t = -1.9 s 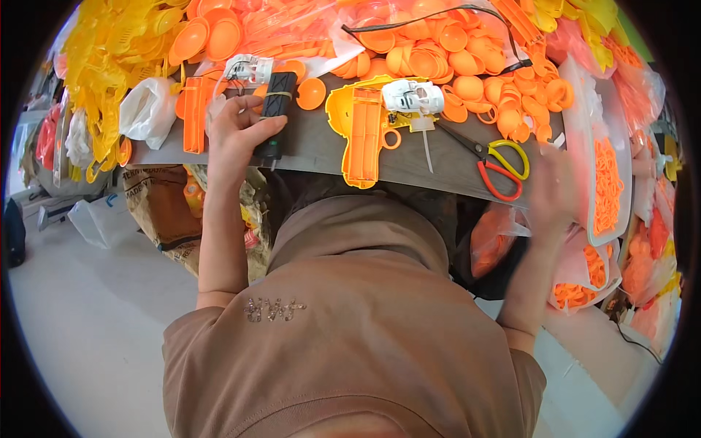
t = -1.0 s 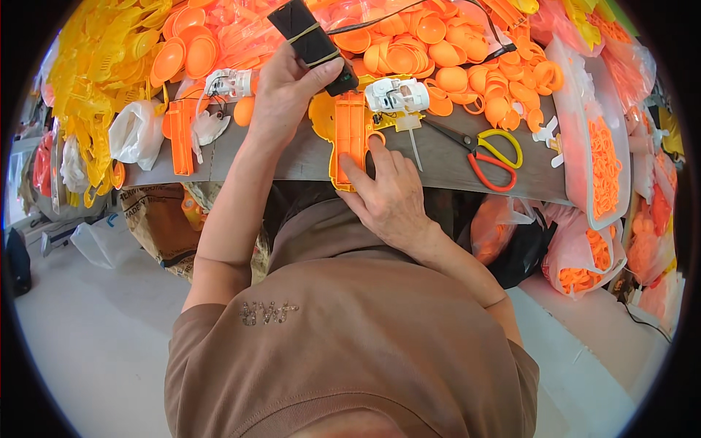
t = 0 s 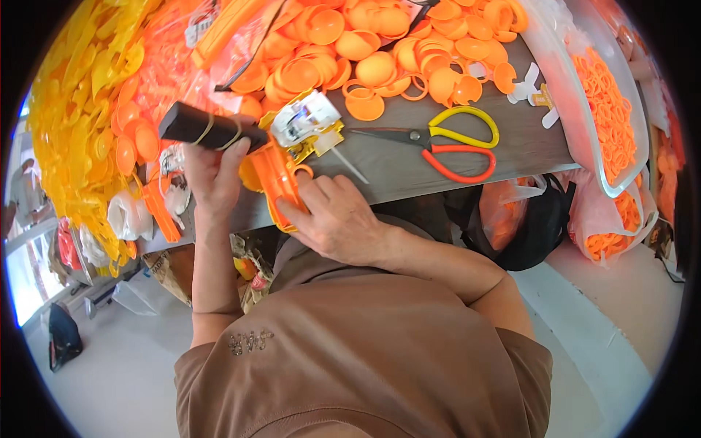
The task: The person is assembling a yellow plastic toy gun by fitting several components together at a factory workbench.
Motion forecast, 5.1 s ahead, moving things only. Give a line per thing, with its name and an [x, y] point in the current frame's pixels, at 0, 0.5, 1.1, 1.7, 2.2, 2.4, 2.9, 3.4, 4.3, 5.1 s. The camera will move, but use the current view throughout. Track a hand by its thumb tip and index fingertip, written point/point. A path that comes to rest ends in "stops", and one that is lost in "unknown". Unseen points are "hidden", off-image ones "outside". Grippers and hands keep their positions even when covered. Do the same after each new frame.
black battery pack with rubber bands: [214, 129] [217, 129] [167, 158] [221, 201] [198, 205] stops
yellow toy gun cover shell: hidden hidden hidden hidden hidden hidden [101, 77] [211, 178] [286, 137] [293, 147]
left hand: [241, 143]/[225, 119] [230, 147]/[213, 126] [192, 165]/[190, 138] [229, 208]/[221, 195] [176, 181]/[166, 175] [126, 120]/[116, 114] [84, 73]/[86, 65] [186, 134]/[208, 133] [281, 166]/[259, 120] [286, 178]/[267, 129]
right hand: [300, 224]/[286, 198] [297, 226]/[287, 199] [301, 231]/[285, 204] [311, 208]/[293, 178] [310, 203]/[305, 169] [325, 186]/[323, 161] [334, 176]/[329, 160] [326, 192]/[324, 128] [363, 129]/[365, 111] [366, 140]/[361, 124]

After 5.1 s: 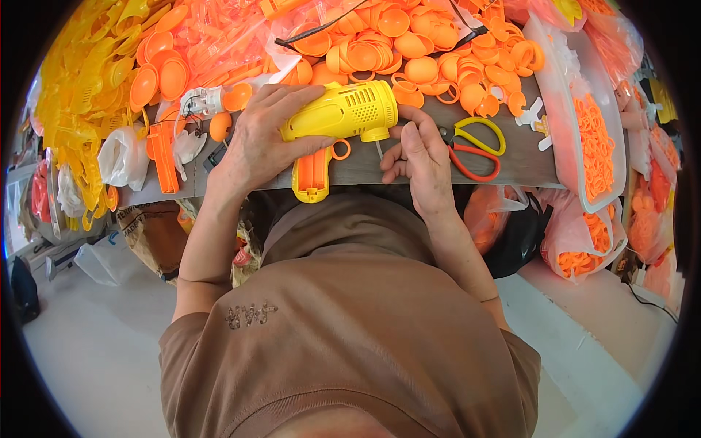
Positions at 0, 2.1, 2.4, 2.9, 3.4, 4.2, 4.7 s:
yellow toy gun body with orange insert and white motor: [314, 162] [326, 187] [324, 197] [327, 191] [350, 163] [348, 135] [345, 158]
yellow toy gun cover shell: [340, 114] [301, 215] [299, 229] [313, 224] [333, 198] [329, 175] [321, 195]
left hand: [324, 141]/[320, 91] [318, 224]/[290, 149] [305, 230]/[279, 159] [314, 214]/[284, 154] [324, 215]/[296, 129] [324, 194]/[283, 119] [259, 158]/[274, 112]
right hand: [409, 123]/[397, 112] [361, 233]/[387, 141] [356, 247]/[375, 138] [336, 262]/[340, 148] [365, 234]/[386, 132] [364, 220]/[410, 118] [350, 240]/[398, 135]

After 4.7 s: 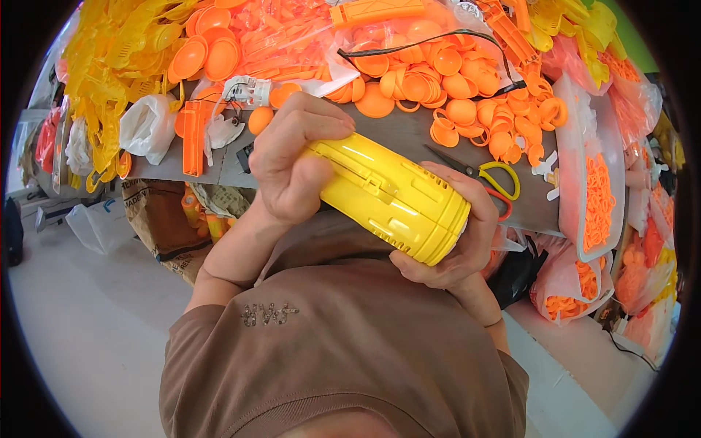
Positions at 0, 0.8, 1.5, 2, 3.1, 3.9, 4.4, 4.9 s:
yellow toy gun body with orange insert and white motor: [392, 181] [394, 197] [405, 150] [403, 148] [398, 218] [379, 282] stops
yellow toy gun cover shell: [378, 212] [385, 229] [393, 187] [390, 188] [382, 253] [368, 309] [375, 307] [372, 304]
left hand: [337, 166]/[345, 124] [358, 228]/[385, 162] [338, 175]/[325, 127] [360, 212]/[336, 129] [357, 233]/[393, 171] [347, 294]/[378, 257] [351, 296]/[383, 251] [352, 294]/[395, 249]
right hand: [386, 256]/[454, 173] [389, 252]/[430, 176] unknown

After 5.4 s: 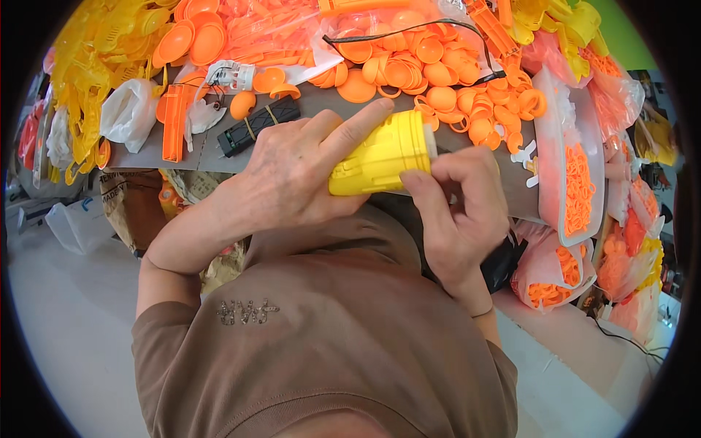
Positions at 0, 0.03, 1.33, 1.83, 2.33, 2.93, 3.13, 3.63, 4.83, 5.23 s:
yellow toy gun body with orange insert and white motor: [381, 140] [380, 138] [373, 131] [316, 126] [290, 125] [279, 150] [284, 126] [299, 119] [319, 125] [296, 127]
yellow toy gun cover shell: [378, 170] [377, 167] [361, 162] [285, 106] [249, 102] [217, 143] [239, 105] [251, 93] [284, 98] [266, 106]
left hand: [353, 186]/[387, 104] [354, 183]/[386, 102] [352, 171]/[362, 97] [314, 158]/[312, 62] [250, 135]/[277, 63] [233, 190]/[286, 90] [234, 161]/[287, 77] [221, 132]/[278, 82] [286, 135]/[311, 79] [260, 122]/[277, 86]
right hand: [413, 181]/[434, 180] [410, 174]/[432, 176] [355, 156]/[386, 100] [432, 135]/[449, 28] [390, 179]/[368, 120] [388, 210]/[374, 130] [375, 199]/[371, 132] [387, 167]/[382, 120] [415, 175]/[395, 135] [401, 142]/[399, 120]

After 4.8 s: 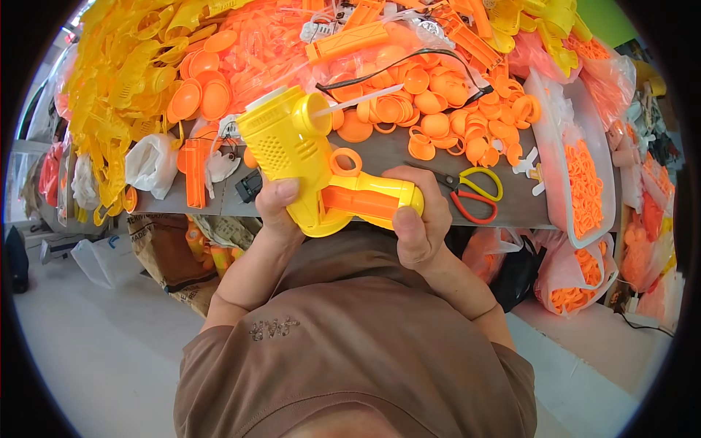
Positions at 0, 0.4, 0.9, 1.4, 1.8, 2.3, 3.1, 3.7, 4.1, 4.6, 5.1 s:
yellow toy gun body with orange insert and white motor: [318, 175] [303, 174] [296, 156] [301, 157] [304, 172] [298, 175] [298, 218] [304, 216] [316, 207] [321, 232] [319, 202]
yellow toy gun cover shell: [285, 155] [274, 158] [270, 141] [271, 150] [273, 168] [265, 160] [268, 216] [279, 213] [290, 198] [301, 229] [301, 202]
orange dome cap: [422, 148] [422, 148] [424, 147] [411, 159] [407, 170] [397, 178] [395, 251] [402, 247] [407, 234] [399, 252] [396, 213]
left hand: [289, 188]/[309, 131] [270, 174]/[281, 137] [277, 155]/[282, 124] [290, 171]/[275, 122] [288, 201]/[273, 135] [276, 186]/[278, 134] [279, 263]/[302, 164] [292, 257]/[316, 164] [293, 236]/[322, 159] [293, 229]/[305, 163] [283, 179]/[298, 143]
right hand: [402, 210]/[386, 174] [395, 178]/[393, 156] [426, 157]/[430, 154] [434, 157]/[414, 154] [388, 187]/[380, 161] [406, 181]/[386, 159] [392, 274]/[376, 232] [390, 269]/[387, 218] [400, 250]/[392, 209] [411, 250]/[386, 237] [419, 155]/[422, 145]

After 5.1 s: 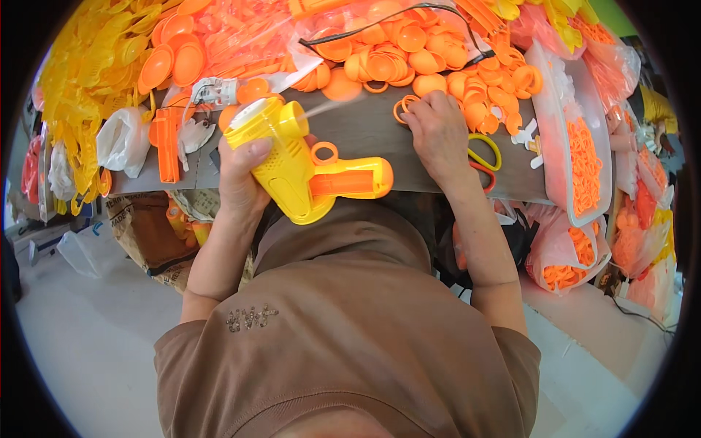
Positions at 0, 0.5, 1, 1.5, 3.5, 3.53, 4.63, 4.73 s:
yellow toy gun body with orange insert and white motor: [301, 166] [315, 180] [333, 185] [335, 178] [339, 196] [338, 195] [380, 193] [379, 190]
yellow toy gun cover shell: [280, 166] [298, 180] [318, 192] [321, 187] [323, 190] [322, 189] [368, 182] [367, 181]
orange dome cap: [388, 177] [398, 207] [398, 210] hidden [402, 233] [402, 235] hidden hidden
thin orange ring: [412, 105] [421, 125] [375, 148] [370, 144] [372, 169] [371, 169] [424, 181] [420, 178]
left hand: [259, 141]/[277, 102] [292, 154]/[307, 116] [335, 163]/[329, 126] [346, 162]/[331, 119] [334, 201]/[342, 148] [331, 200]/[339, 148] [396, 203]/[404, 113] [401, 203]/[400, 114]
right hand: [412, 117]/[416, 107] [424, 143]/[424, 118] [389, 165]/[368, 96] [374, 169]/[361, 94] [435, 134]/[440, 124] [459, 111]/[459, 106] [430, 172]/[417, 137] [428, 184]/[416, 141]

